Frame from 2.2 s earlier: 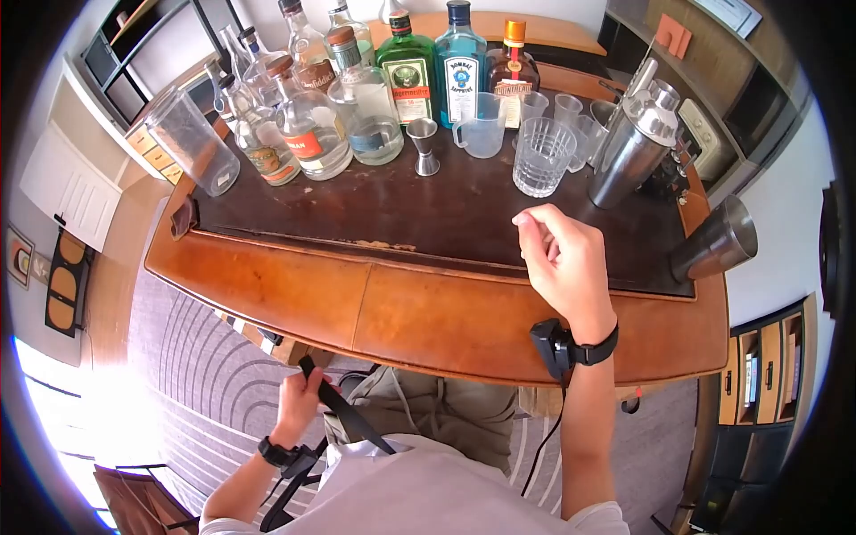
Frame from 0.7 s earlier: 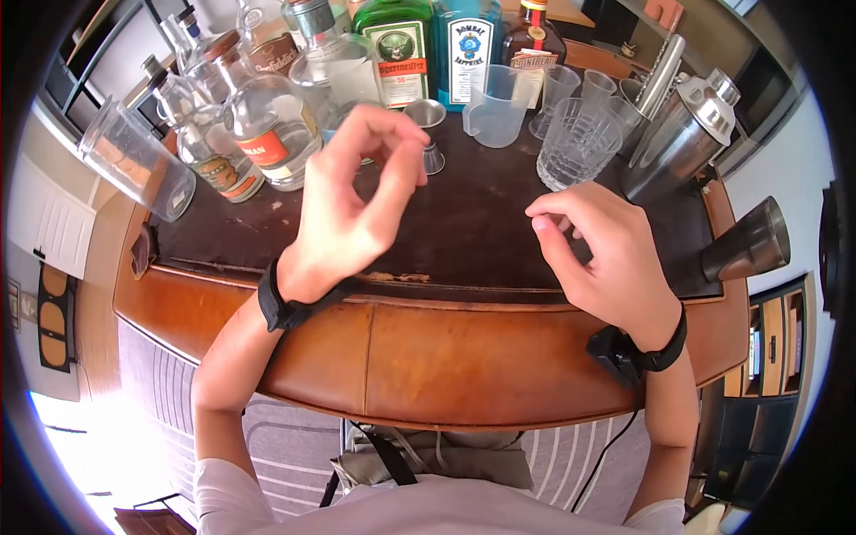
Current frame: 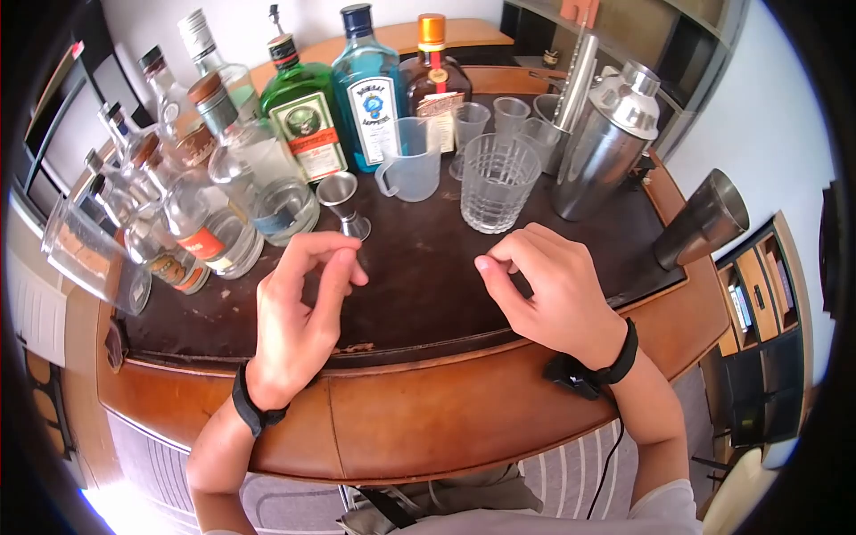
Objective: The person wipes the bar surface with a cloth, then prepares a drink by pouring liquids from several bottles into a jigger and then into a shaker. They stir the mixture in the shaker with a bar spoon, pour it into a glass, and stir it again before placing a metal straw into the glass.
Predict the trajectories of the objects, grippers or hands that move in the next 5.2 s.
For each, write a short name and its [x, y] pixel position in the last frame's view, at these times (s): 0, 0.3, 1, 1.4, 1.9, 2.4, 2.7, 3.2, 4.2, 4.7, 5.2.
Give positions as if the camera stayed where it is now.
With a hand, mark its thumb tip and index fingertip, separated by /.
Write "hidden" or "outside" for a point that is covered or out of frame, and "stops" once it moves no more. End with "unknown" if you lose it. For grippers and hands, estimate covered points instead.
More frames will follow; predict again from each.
steel cocktail shaker body: [594, 167] [594, 167] [595, 169] [608, 173] [631, 164] [556, 314] [563, 363] [539, 268] [523, 241] stops
steel shaker strainer lid: [627, 96] [627, 96] [627, 99] [648, 97] [681, 92] [560, 199] [525, 265] [442, 155] [287, 226] [279, 233] [277, 234]
metal bar tool with coiled spring: hidden hidden hidden hidden hidden hidden hidden hidden [529, 197] [567, 141] [608, 76]
left hand: [342, 256]/[348, 247] [344, 256]/[343, 255] [323, 250]/[325, 283] [325, 250]/[326, 281] [324, 248]/[327, 278] [418, 326]/[364, 192] [548, 422]/[546, 173] [578, 224]/[445, 84] [264, 223]/[310, 191] [275, 243]/[291, 201] [262, 240]/[298, 207]
right hand: [485, 262]/[506, 272] [505, 239]/[542, 267] [602, 145]/[651, 122] [601, 146]/[636, 131] [620, 144]/[672, 119] [535, 359]/[539, 172] [530, 436]/[483, 240] [471, 314]/[554, 182] [552, 179]/[556, 134] [618, 71]/[614, 68] [626, 29]/[634, 40]

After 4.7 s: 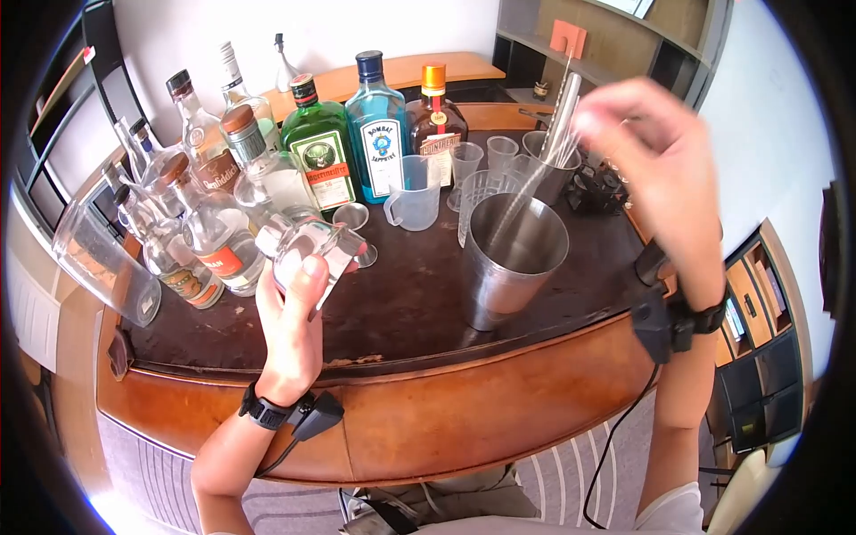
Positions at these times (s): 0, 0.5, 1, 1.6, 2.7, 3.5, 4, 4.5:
steel cocktail shaker body: [512, 261] [512, 261] [512, 261] [508, 253] [522, 241] [549, 232] stops
steel shaker strainer lid: [310, 251] [308, 253] [306, 246] [314, 245] [272, 285] stops
metal bar tool with coiled spring: [532, 185] [582, 118] [571, 136] stops
steel jigger: [356, 230] [356, 230] [356, 230] [356, 230] [356, 230] [356, 230] [363, 232] [377, 272]
left hand: [311, 258]/[318, 225] [300, 256]/[323, 231] [309, 255]/[312, 227] [308, 255]/[312, 224] [299, 307]/[256, 234] [305, 291]/[263, 231] [367, 241]/[348, 183] [386, 275]/[360, 213]
right hand: [581, 123]/[580, 119] [602, 71]/[611, 78] [569, 125]/[569, 108] [493, 320]/[528, 170] [505, 290]/[549, 166] [529, 264]/[583, 154] [529, 264]/[587, 149] [551, 251]/[596, 148]

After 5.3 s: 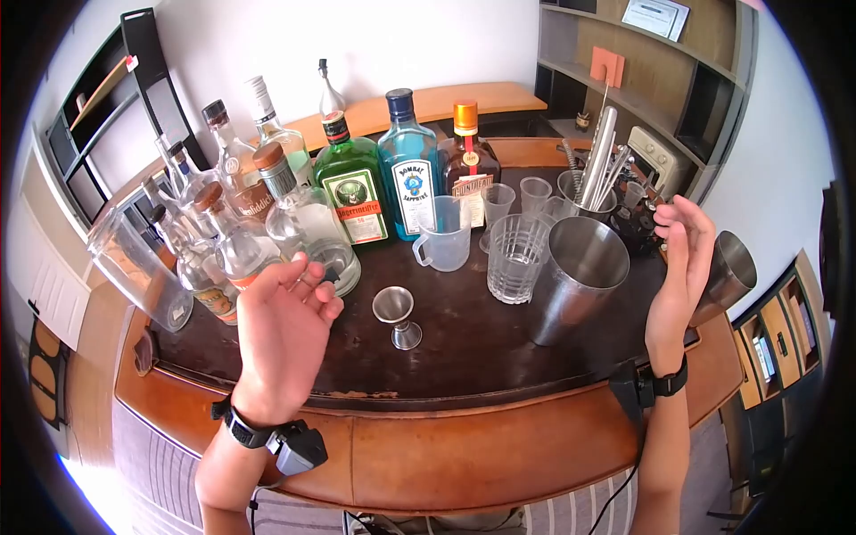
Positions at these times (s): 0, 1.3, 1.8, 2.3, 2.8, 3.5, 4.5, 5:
metal pour spout with black stopper: hidden hidden hidden hidden [667, 190] [669, 153] [676, 132] [694, 124]
left hand: [293, 260]/[300, 261] [315, 293]/[310, 287] [240, 188]/[231, 161] [289, 157]/[262, 140] [281, 155]/[282, 146] [275, 152]/[283, 145] [272, 147]/[288, 151] [274, 142]/[286, 144]
right hand: [680, 225]/[676, 197] [656, 183]/[666, 207] [663, 194]/[669, 204] [662, 192]/[670, 203] [670, 177]/[681, 193] [672, 121]/[680, 147] [681, 94]/[690, 129] [701, 92]/[707, 127]

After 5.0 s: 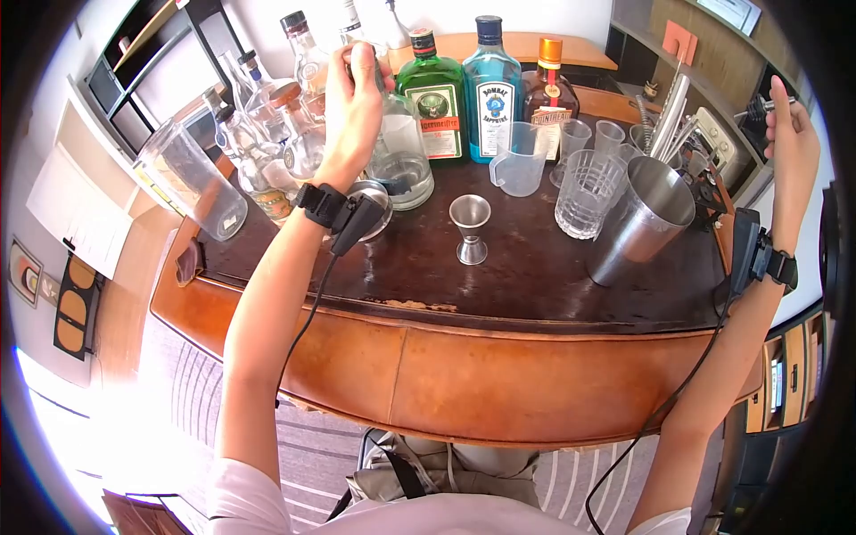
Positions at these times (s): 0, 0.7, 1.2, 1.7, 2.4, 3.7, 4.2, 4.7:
metal pour spout with black stopper: [760, 107] [775, 108] [783, 103] [783, 100] [767, 88] outside outside [367, 8]
wooden-topped cork stopper: [353, 53] [353, 51] [352, 54] [349, 53] [351, 52] [337, 42] [334, 45] [278, 39]
left hand: [366, 43]/[373, 51] [369, 46]/[374, 48] [367, 44]/[378, 60] [365, 46]/[376, 55] [359, 41]/[377, 51] [360, 41]/[379, 47] [356, 36]/[388, 50] [299, 38]/[326, 31]
right hand: [767, 79]/[771, 114] [784, 87]/[783, 116] unknown

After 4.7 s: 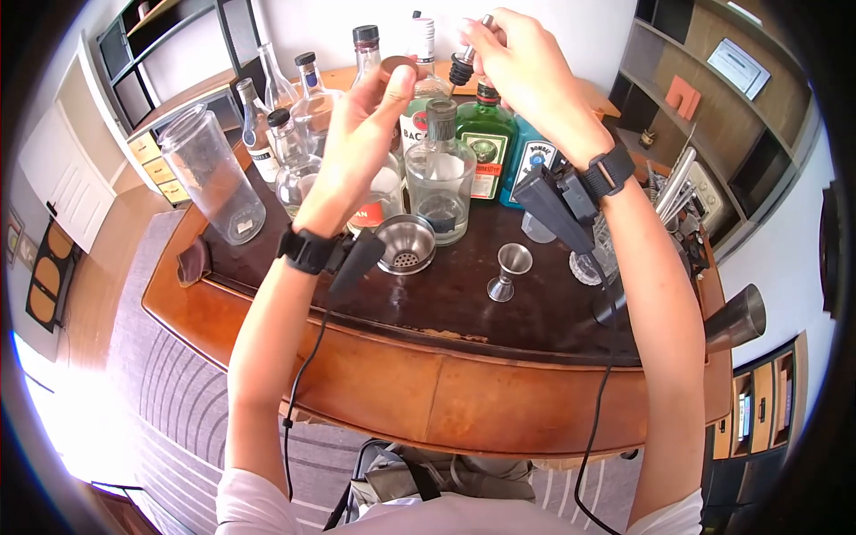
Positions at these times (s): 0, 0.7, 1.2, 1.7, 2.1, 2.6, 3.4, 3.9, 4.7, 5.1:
metal pour spout with black stopper: [468, 56] [441, 94] stops
wooden-topped cork stopper: [397, 68] [304, 247] [304, 270] [312, 274] [321, 279] [338, 286] stops
left hand: [410, 71]/[421, 65] [329, 260]/[306, 241] [320, 285]/[301, 271] [512, 294]/[490, 237] [545, 326]/[537, 227] [558, 309]/[549, 215] [539, 315]/[553, 241] [535, 295]/[522, 263] [521, 238]/[498, 202] [464, 121]/[424, 98]
right hand: [463, 28]/[483, 51] [425, 86]/[448, 93] [592, 95]/[583, 61] [548, 250]/[518, 252] [567, 207]/[552, 303] [578, 196]/[565, 297] [628, 333]/[475, 294] [644, 308]/[500, 288] [663, 242]/[536, 233] [676, 187]/[607, 194]

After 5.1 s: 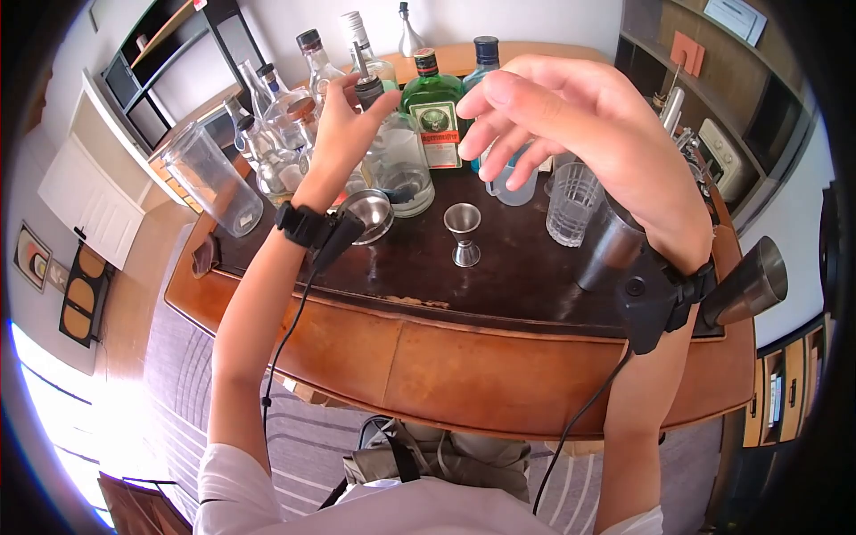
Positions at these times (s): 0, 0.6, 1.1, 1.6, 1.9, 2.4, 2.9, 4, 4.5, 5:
steel jigger: [463, 234] [463, 234] [463, 234] [463, 234] [463, 232] [465, 231] [468, 231] [496, 244] [510, 249] [506, 250]
metal pour spout with black stopper: [362, 70] [374, 66] outside [244, 179] [264, 198] [254, 194] [258, 196] [331, 154] [451, 221] [465, 229]
clear round liquor bottle with grey neck: [399, 160] [411, 163] [401, 112] [316, 289] [318, 285] [305, 286] [309, 294] [349, 280] [352, 282] [359, 271]
left hand: [393, 93]/[364, 81] [412, 100]/[399, 105] [376, 11]/[372, 23] [324, 214]/[317, 221] [339, 218]/[327, 222] [321, 246]/[316, 209] [353, 241]/[297, 232] [398, 297]/[312, 226] [359, 313]/[347, 229] [347, 296]/[364, 220]
right hand: [496, 71]/[465, 117] [539, 68]/[509, 107] [521, 88]/[524, 114] [469, 266]/[498, 252] [450, 300]/[446, 240] [449, 288]/[447, 234] [451, 287]/[450, 234] [478, 301]/[478, 248] [492, 305]/[494, 254] [490, 306]/[494, 255]

